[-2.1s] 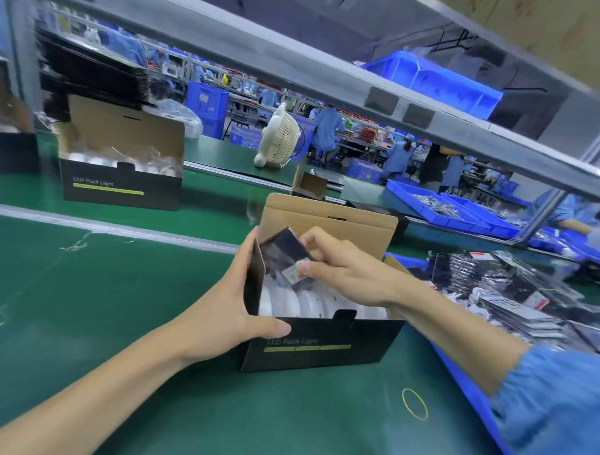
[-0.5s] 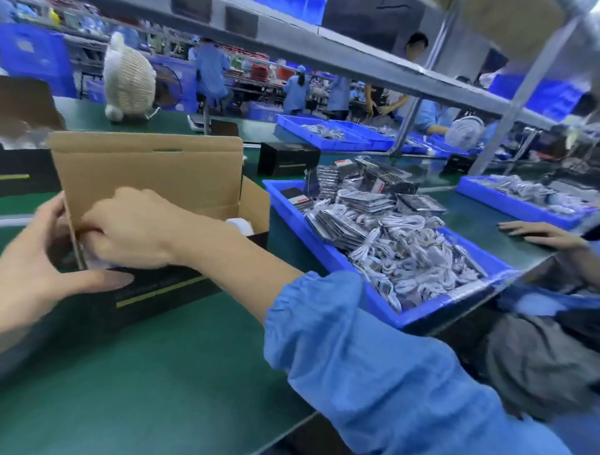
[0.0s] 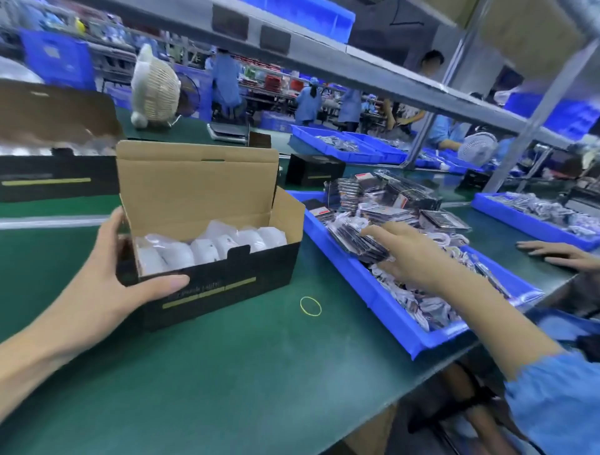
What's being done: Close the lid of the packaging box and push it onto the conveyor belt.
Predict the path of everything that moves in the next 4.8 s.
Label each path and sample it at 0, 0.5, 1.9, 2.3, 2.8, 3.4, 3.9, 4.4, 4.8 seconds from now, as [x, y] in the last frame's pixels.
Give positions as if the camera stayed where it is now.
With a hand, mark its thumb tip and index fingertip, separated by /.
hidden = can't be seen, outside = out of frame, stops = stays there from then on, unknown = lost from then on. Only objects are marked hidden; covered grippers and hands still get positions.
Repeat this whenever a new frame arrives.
black LED puck light box: [211, 246] [215, 243] [213, 237] [215, 238] [210, 248] [186, 262] stops
coiled white USB cable: hidden [398, 244] [180, 257] hidden hidden hidden hidden hidden hidden
left hand: [180, 289]/[147, 202] [179, 304]/[150, 198] [198, 293]/[165, 207] [195, 267]/[163, 214] [163, 242]/[117, 173] [134, 243]/[116, 230] [136, 243]/[138, 227] [137, 257]/[156, 242] [144, 274]/[155, 244]
right hand: [382, 266]/[363, 235] [405, 250]/[399, 238] [175, 264]/[157, 254] [194, 237]/[209, 243] [258, 227]/[268, 238] [247, 232]/[231, 220] [244, 245]/[234, 232] [247, 253]/[239, 237] [255, 252]/[238, 240]

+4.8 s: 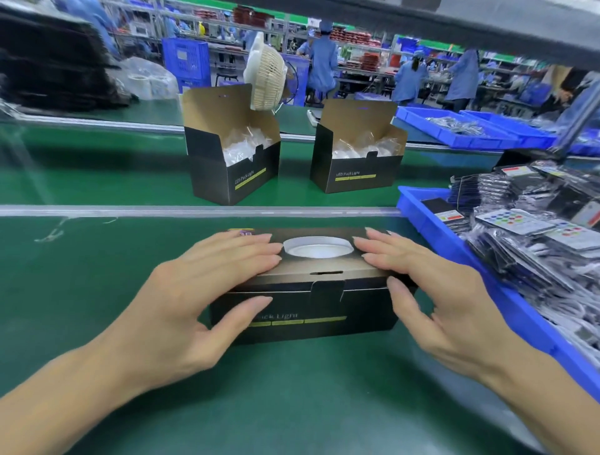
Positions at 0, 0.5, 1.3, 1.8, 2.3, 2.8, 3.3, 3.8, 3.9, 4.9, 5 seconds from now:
black LED puck light box: [309, 283] [302, 282] [291, 283] [287, 283] [286, 265] [280, 257] [283, 252] [282, 256] [281, 255] [279, 239] [282, 211]
left hand: [266, 292]/[276, 255] [267, 281]/[280, 259] [264, 283]/[267, 286] [268, 282]/[270, 282] [270, 275]/[273, 277] [269, 265]/[270, 269] [268, 264]/[272, 266] [268, 264]/[270, 265] [268, 264]/[270, 266] [249, 299]/[272, 244] [247, 260]/[266, 211]
right hand: [387, 275]/[365, 257] [383, 268]/[363, 240] [321, 285]/[323, 259] [314, 280]/[326, 271] [315, 265]/[324, 271] [314, 256]/[323, 254] [313, 239]/[321, 243] [298, 249]/[288, 207] [297, 246]/[294, 202] [310, 211]/[315, 198] [341, 181]/[345, 182]

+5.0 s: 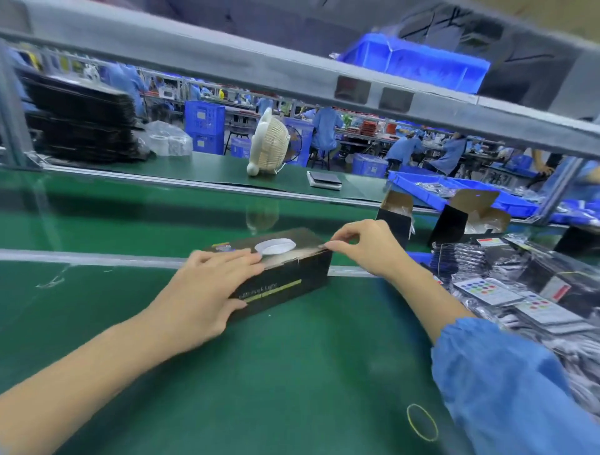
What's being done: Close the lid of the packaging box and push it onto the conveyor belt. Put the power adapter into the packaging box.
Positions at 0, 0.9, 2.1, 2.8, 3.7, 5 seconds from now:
black LED puck light box: [270, 270] [250, 217] hidden hidden hidden hidden
black LED puck light box: [397, 214] [314, 210] [339, 335] [330, 340] [348, 346] [358, 299]
bagged remote controls: hidden hidden [544, 281] [298, 278] [348, 272] hidden
left hand: [233, 315]/[256, 269] [250, 286]/[224, 239] [282, 364]/[267, 274] [283, 381]/[276, 279] [291, 386]/[269, 269] [341, 335]/[340, 259]
right hand: [327, 244]/[332, 244] [315, 228]/[309, 226] [561, 293]/[559, 263] [295, 299]/[308, 275] [371, 263]/[349, 257] [366, 306]/[345, 289]

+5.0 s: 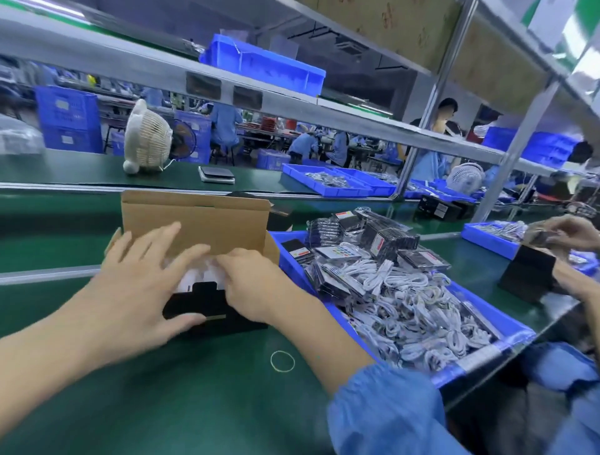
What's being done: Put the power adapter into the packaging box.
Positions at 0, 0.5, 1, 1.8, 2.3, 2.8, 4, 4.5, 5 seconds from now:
black LED puck light box: [199, 267] [210, 279] [211, 289] [211, 291] [205, 290] [202, 288] [190, 318] [178, 321] [181, 323]
coiled white USB cable: hidden hidden [363, 266] [153, 277] [172, 294] hidden hidden hidden hidden
left hand: [206, 306]/[202, 241] [143, 276]/[136, 239] [186, 343]/[139, 253] [178, 358]/[152, 269] [179, 354]/[147, 270] [180, 344]/[129, 249] [140, 311]/[122, 295] [127, 316]/[141, 299] [141, 323]/[146, 307]
right hand: [230, 278]/[213, 268] [356, 292]/[347, 275] [358, 273]/[371, 249] [134, 282]/[147, 269] [161, 311]/[163, 283] [159, 300]/[169, 315] [236, 288]/[247, 249] [225, 312]/[225, 292] [218, 329]/[229, 294]

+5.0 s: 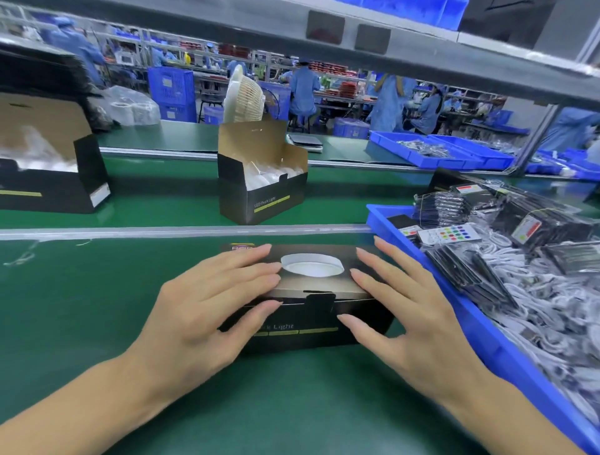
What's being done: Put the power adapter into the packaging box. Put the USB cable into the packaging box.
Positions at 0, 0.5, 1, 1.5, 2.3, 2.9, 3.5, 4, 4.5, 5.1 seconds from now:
black LED puck light box: [307, 298] [273, 302] [242, 301] [280, 297] [222, 240] [285, 229] [301, 144] [367, 160] stops
black LED puck light box: [47, 161] [47, 161] [47, 161] [47, 161] [47, 161] [47, 161] [47, 161] [209, 161] [273, 203] [269, 281]
left hand: [273, 293]/[273, 277] [269, 290]/[275, 274] [237, 288]/[257, 262] [258, 303]/[274, 289] [255, 281]/[261, 266] [239, 317]/[284, 268] [256, 249]/[283, 226] [196, 192]/[190, 180] [230, 246]/[219, 244] [188, 273]/[153, 177]
right hand: [345, 311]/[352, 272] [304, 297]/[313, 275] [307, 299]/[315, 281] [312, 293]/[319, 274] [299, 265]/[307, 267] [303, 260]/[306, 250] [323, 223]/[318, 224] [316, 228]/[312, 234] [318, 237]/[314, 231] [450, 231]/[454, 227]

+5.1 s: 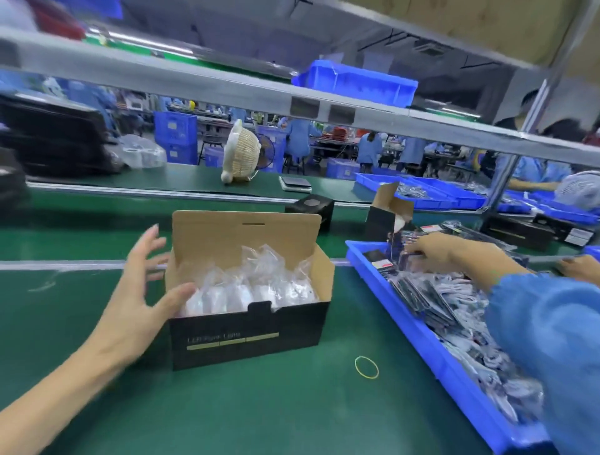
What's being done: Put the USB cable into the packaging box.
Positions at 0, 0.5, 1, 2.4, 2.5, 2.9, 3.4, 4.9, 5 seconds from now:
black LED puck light box: [248, 293] [252, 298] [231, 301] [223, 295] [244, 300] [259, 304] stops
bagged remote controls: [410, 250] [446, 287] [291, 225] [231, 280] [231, 280] [216, 284] [211, 289] hidden hidden
left hand: [193, 292]/[169, 222] [225, 321]/[198, 242] [239, 350]/[210, 250] [236, 345]/[213, 260] [233, 344]/[212, 262] [226, 346]/[210, 261] [233, 344]/[215, 265] [234, 341]/[209, 265] [232, 341]/[209, 269]
right hand: [412, 264]/[416, 261] [431, 299]/[453, 293] [300, 236]/[278, 214] [295, 274]/[285, 280] [296, 276]/[284, 285] [223, 261]/[223, 288] [235, 282]/[220, 275] [393, 262]/[379, 254] [444, 285]/[426, 265]

